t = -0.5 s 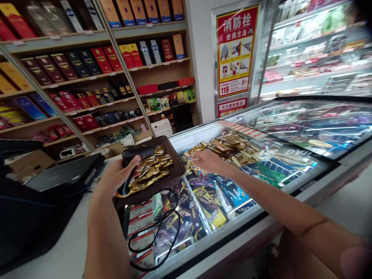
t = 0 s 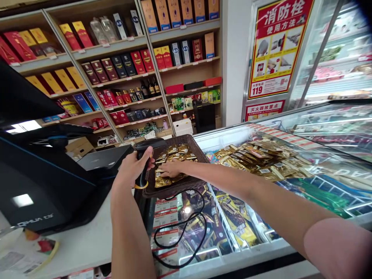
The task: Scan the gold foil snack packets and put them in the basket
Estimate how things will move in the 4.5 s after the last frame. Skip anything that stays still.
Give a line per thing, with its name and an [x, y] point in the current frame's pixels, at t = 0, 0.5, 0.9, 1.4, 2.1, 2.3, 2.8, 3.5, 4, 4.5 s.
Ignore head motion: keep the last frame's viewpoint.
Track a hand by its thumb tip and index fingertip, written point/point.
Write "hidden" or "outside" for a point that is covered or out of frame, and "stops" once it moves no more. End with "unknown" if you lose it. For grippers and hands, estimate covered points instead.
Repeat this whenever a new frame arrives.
black barcode scanner: [146, 148] [156, 146] [173, 142] [209, 149] [210, 152] [209, 150] [190, 148] [146, 149] [152, 148] [173, 143]
gold foil snack packet: hidden hidden [204, 153] [244, 150] [245, 151] [252, 147] hidden hidden hidden hidden
gold foil snack packet: hidden hidden hidden hidden hidden hidden hidden [167, 167] [187, 167] [205, 160]
left hand: [153, 150]/[152, 158] [162, 150]/[160, 156] [179, 148]/[175, 154] [213, 156]/[206, 163] [215, 160]/[206, 165] [214, 158]/[204, 161] [195, 151]/[187, 157] [153, 151]/[151, 160] [159, 150]/[157, 157] [179, 149]/[174, 156]

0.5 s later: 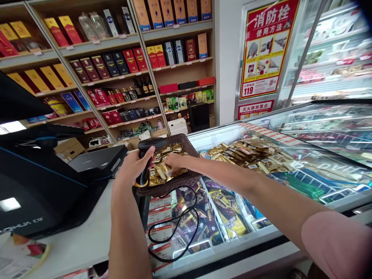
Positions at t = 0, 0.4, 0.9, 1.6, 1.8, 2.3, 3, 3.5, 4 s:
black barcode scanner: [149, 146] [165, 141] [199, 147] [200, 150] [200, 148] [182, 147] [139, 149] [145, 148] [165, 142]
gold foil snack packet: hidden [196, 151] [232, 148] [234, 149] [240, 145] hidden hidden hidden hidden
gold foil snack packet: hidden hidden hidden hidden hidden hidden [161, 166] [180, 166] [197, 158]
left hand: [155, 149]/[153, 156] [170, 147]/[168, 153] [203, 154]/[197, 161] [204, 157]/[197, 163] [204, 156]/[196, 160] [186, 150]/[179, 155] [146, 150]/[144, 159] [152, 149]/[150, 156] [171, 148]/[167, 155]

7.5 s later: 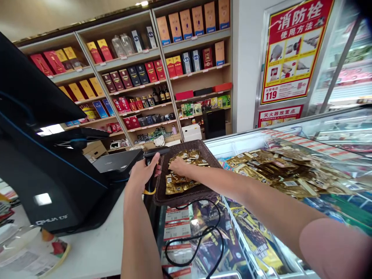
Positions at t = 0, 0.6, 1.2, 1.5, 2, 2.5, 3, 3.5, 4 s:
black barcode scanner: [154, 154] [175, 150] [197, 148] [214, 152] [216, 153] [212, 151] [187, 148] [152, 156] [153, 154]
gold foil snack packet: hidden [205, 170] [233, 150] [247, 152] [247, 151] [257, 142] hidden hidden hidden
left hand: [160, 155]/[159, 163] [182, 154]/[179, 162] [202, 154]/[197, 161] [222, 160]/[213, 165] [222, 161]/[214, 166] [219, 157]/[210, 164] [193, 153]/[185, 161] [161, 155]/[157, 164] [160, 154]/[158, 168]
right hand: [172, 171]/[171, 168] [211, 165]/[208, 160] [231, 139]/[230, 142] [242, 139]/[241, 144] [242, 139]/[241, 144] [263, 135]/[256, 131] [265, 148]/[263, 147] [204, 161]/[204, 161] [173, 178]/[171, 167]

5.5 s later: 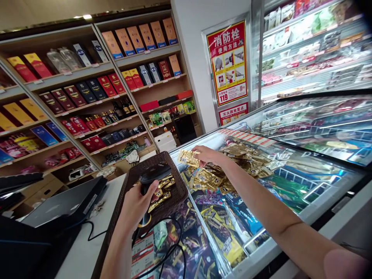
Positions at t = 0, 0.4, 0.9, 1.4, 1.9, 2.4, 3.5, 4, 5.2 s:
black barcode scanner: [153, 174] [154, 175] [156, 175] [157, 175] [118, 184] [97, 201] [144, 172] [156, 173] [157, 174]
gold foil snack packet: [189, 158] [189, 158] [189, 159] [190, 159] [197, 169] hidden hidden hidden hidden
gold foil snack packet: hidden hidden hidden hidden hidden hidden [183, 161] [188, 159] [201, 153]
left hand: [159, 182]/[157, 189] [160, 183]/[159, 188] [161, 183]/[159, 190] [162, 184]/[160, 190] [128, 187]/[127, 195] [106, 196]/[107, 209] [148, 181]/[149, 184] [161, 180]/[158, 185] [162, 182]/[160, 187]
right hand: [193, 157]/[191, 154] [192, 158]/[190, 154] [192, 158]/[190, 154] [193, 157]/[191, 154] [201, 168]/[200, 165] [152, 198]/[155, 194] [190, 162]/[190, 150] [197, 159]/[195, 153] [207, 155]/[204, 150]

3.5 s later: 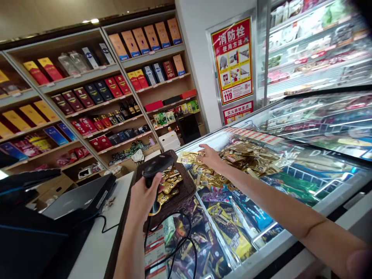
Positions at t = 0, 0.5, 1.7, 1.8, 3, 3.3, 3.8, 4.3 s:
black barcode scanner: [156, 167] [166, 168] [167, 169] [165, 169] [116, 184] [132, 170] [173, 169] [166, 167]
gold foil snack packet: [190, 158] [195, 155] [208, 150] [206, 153] hidden hidden hidden hidden
gold foil snack packet: hidden hidden hidden hidden [145, 195] [178, 164] [201, 152] [192, 148]
left hand: [161, 174]/[160, 178] [171, 174]/[168, 180] [173, 176]/[170, 182] [170, 176]/[167, 182] [123, 185]/[127, 193] [138, 176]/[141, 180] [178, 176]/[176, 182] [171, 174]/[171, 180]
right hand: [197, 158]/[197, 147] [205, 155]/[202, 150] [214, 151]/[211, 148] [214, 154]/[210, 150] [149, 198]/[147, 199] [175, 165]/[175, 160] [200, 148]/[201, 144] [199, 148]/[201, 143]

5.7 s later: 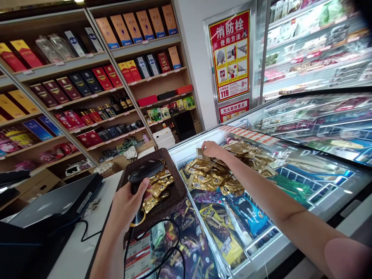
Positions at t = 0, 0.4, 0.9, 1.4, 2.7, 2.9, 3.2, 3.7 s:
black barcode scanner: [144, 172] [111, 182] [102, 185] [141, 169] [155, 155] [153, 155] [175, 159] [171, 167]
gold foil snack packet: hidden hidden [156, 196] [192, 158] [205, 155] [207, 155] [207, 151] [205, 152]
left hand: [149, 180]/[148, 186] [117, 185]/[118, 191] [107, 191]/[117, 194] [146, 178]/[146, 183] [155, 158]/[160, 164] [150, 160]/[160, 164] [169, 164]/[182, 169] [175, 175]/[176, 182]
right hand: [206, 153]/[203, 150] [189, 162]/[191, 160] [156, 206]/[158, 184] [190, 154]/[192, 156] unknown

